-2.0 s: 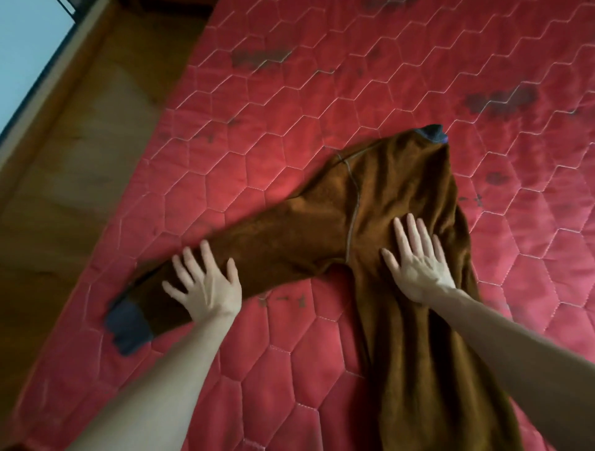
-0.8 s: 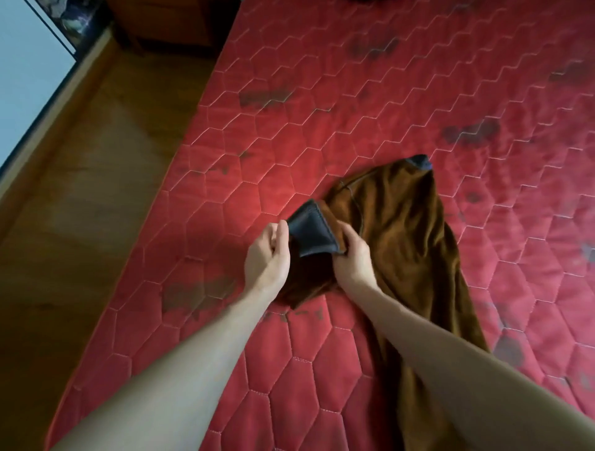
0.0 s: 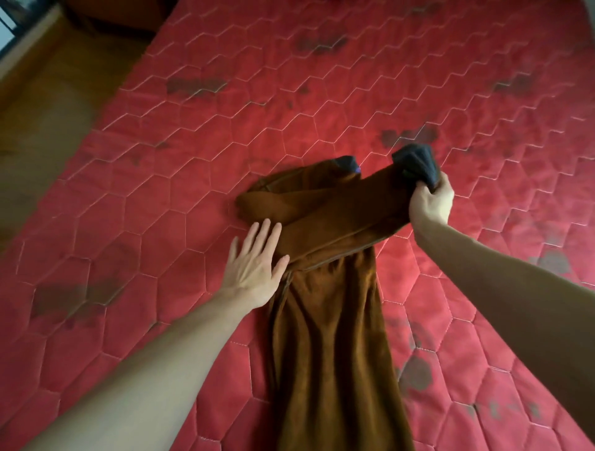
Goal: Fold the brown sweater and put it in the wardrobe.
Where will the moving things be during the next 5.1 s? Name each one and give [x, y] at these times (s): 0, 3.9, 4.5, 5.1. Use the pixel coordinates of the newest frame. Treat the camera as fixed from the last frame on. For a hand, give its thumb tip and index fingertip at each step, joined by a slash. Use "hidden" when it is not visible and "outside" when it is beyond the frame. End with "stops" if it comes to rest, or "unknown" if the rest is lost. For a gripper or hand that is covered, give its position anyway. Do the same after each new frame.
brown sweater: [325, 274] [324, 330] [319, 287] [320, 279]
left hand: [284, 254]/[275, 221] outside/[312, 419] [287, 356]/[275, 354] [282, 337]/[268, 338]
right hand: [421, 190]/[421, 172] [391, 445]/[359, 436] [366, 329]/[384, 345] [384, 304]/[391, 309]

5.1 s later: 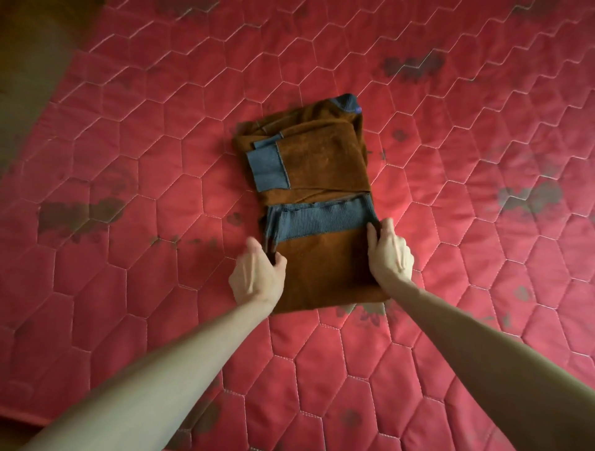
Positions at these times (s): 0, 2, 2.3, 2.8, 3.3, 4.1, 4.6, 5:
brown sweater: [314, 206] [309, 204] [307, 185] [311, 186] [310, 187] [308, 191] [300, 193] [260, 137]
left hand: [276, 253]/[262, 254] [231, 182]/[262, 180] [271, 169]/[263, 166] [272, 167]/[255, 152] [305, 187]/[295, 156] [284, 176]/[243, 190] [273, 164]/[262, 160] outside/[130, 68]
right hand: [374, 225]/[381, 232] [362, 204]/[365, 206] [360, 165]/[363, 168] [374, 156]/[376, 162] [316, 170]/[330, 143] [348, 170]/[372, 167] [348, 163]/[352, 194] [433, 8]/[379, 108]

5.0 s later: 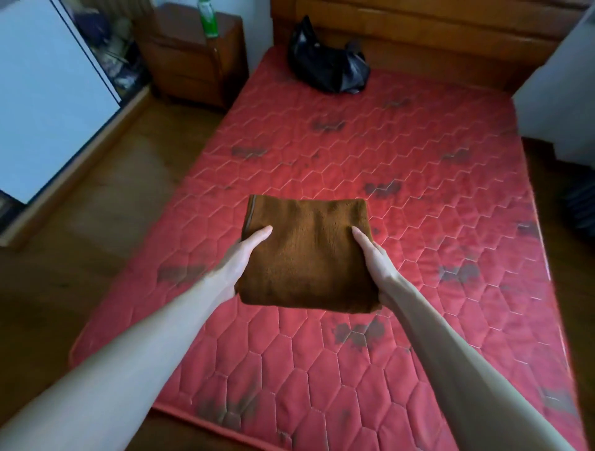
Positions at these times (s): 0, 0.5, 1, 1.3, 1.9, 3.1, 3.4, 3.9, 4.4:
brown sweater: [309, 253] [185, 266] outside outside outside outside outside outside outside
left hand: [274, 227]/[272, 232] [63, 245]/[106, 246] outside outside outside outside outside outside outside
right hand: [350, 229]/[344, 241] [253, 202]/[267, 208] outside outside outside outside outside outside outside

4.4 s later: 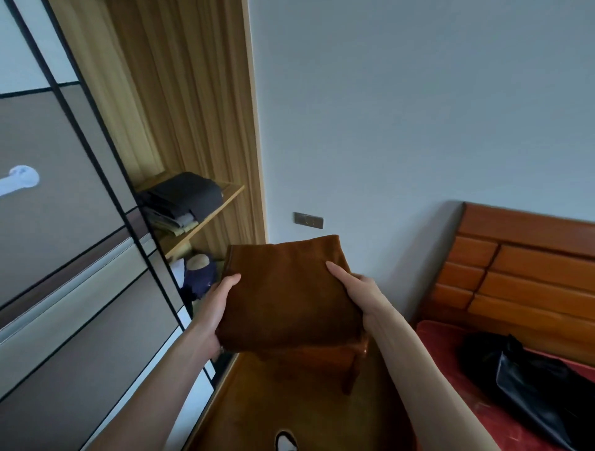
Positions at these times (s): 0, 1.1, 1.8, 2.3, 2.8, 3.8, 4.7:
brown sweater: [288, 294] [213, 193] [182, 174] [183, 184] stops
left hand: [240, 273]/[237, 281] [180, 182]/[171, 196] [163, 171]/[144, 187] [159, 176]/[140, 192] [176, 176]/[155, 174] [179, 176]/[155, 172] [183, 174]/[160, 166]
right hand: [326, 261]/[333, 275] [230, 161]/[232, 171] [191, 148]/[193, 156] [192, 159]/[196, 167] [193, 169]/[187, 163] [191, 166]/[187, 161] [209, 157]/[210, 147]

